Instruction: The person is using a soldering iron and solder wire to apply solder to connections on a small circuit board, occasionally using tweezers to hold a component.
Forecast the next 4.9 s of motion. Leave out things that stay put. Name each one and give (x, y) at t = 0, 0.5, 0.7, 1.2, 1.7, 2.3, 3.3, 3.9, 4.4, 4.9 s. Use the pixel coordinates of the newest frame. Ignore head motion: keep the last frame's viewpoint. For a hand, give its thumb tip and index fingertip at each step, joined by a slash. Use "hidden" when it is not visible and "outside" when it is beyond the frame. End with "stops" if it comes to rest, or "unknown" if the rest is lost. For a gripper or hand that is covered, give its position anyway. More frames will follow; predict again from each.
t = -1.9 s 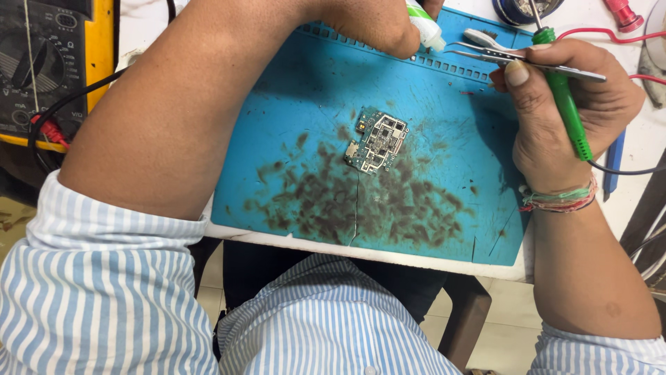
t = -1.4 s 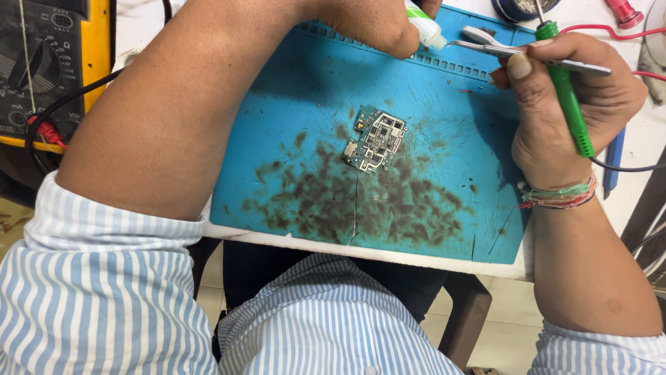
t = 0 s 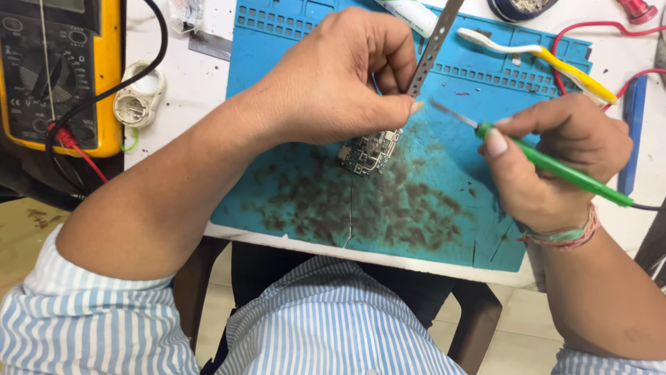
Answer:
green soldering iron: (539, 159) (513, 186) (502, 184) (507, 185) (518, 179) (524, 164) (507, 179) (499, 189) (495, 197) (489, 197)
metal tweezers: (429, 57) (440, 75) (440, 77) (432, 70) (432, 58) stops
left hand: (410, 103)/(398, 95) (403, 119)/(398, 109) (403, 122)/(398, 110) (403, 109)/(399, 93) (407, 81)/(406, 52) (356, 174)/(379, 126) (357, 173)/(380, 120) (362, 172)/(379, 119) stops
right hand: (500, 129)/(515, 125) (469, 162)/(484, 159) (460, 164)/(474, 161) (466, 164)/(480, 160) (476, 159)/(490, 153) (478, 156)/(493, 152) (463, 165)/(477, 158) (458, 169)/(473, 164) (454, 175)/(470, 169) (451, 175)/(468, 170)

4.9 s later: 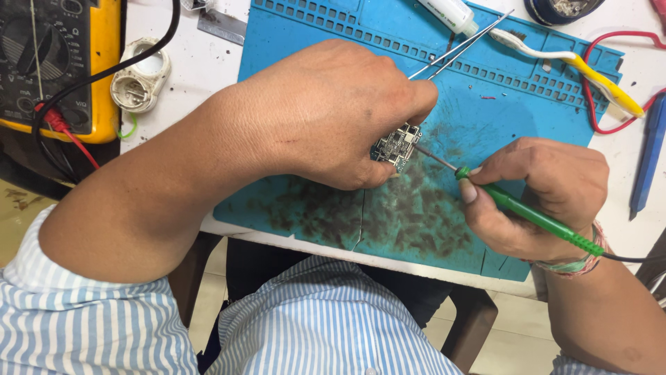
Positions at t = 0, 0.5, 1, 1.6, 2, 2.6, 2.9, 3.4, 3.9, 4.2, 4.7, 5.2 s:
green soldering iron: (510, 204) (513, 200) (511, 200) (513, 201) (511, 201) (545, 179) (537, 186) (525, 189) stops
right hand: (471, 178)/(490, 175) (474, 174)/(491, 171) (475, 176)/(492, 171) (474, 176)/(492, 171) (473, 177)/(493, 174) (516, 149)/(531, 144) (494, 160)/(509, 156) (481, 165)/(497, 163) stops

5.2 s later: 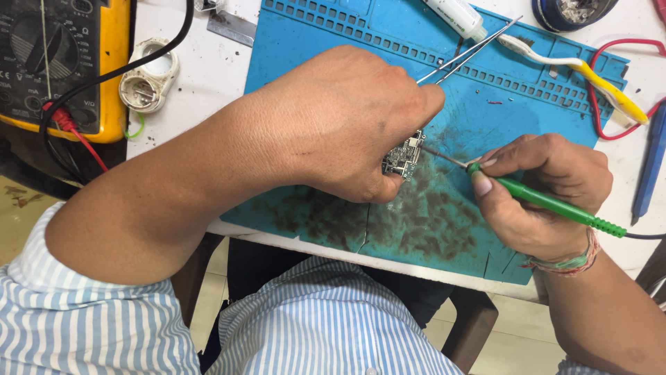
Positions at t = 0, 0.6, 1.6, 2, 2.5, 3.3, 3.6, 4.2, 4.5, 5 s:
green soldering iron: (524, 193) (645, 156) (595, 167) (577, 170) (550, 177) hidden hidden (567, 174) (553, 169) (539, 190)
right hand: (483, 170)/(497, 167) (612, 125)/(609, 98) (619, 80)/(628, 61) (546, 148)/(560, 144) (514, 158)/(526, 150) (608, 60)/(619, 47) (635, 62)/(630, 50) (526, 151)/(541, 153) (509, 155)/(523, 148) (496, 176)/(509, 169)

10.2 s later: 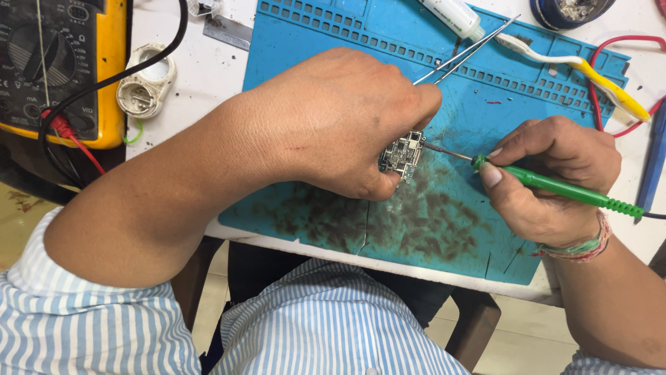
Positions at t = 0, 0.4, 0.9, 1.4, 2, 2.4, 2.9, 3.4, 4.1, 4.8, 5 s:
left hand: (385, 182)/(398, 123) (384, 182)/(397, 123) (384, 182)/(397, 124) (383, 182)/(397, 124) (383, 181)/(397, 123) (385, 182)/(397, 123) (384, 182)/(398, 122) (391, 175)/(408, 91) (385, 181)/(397, 122) stops

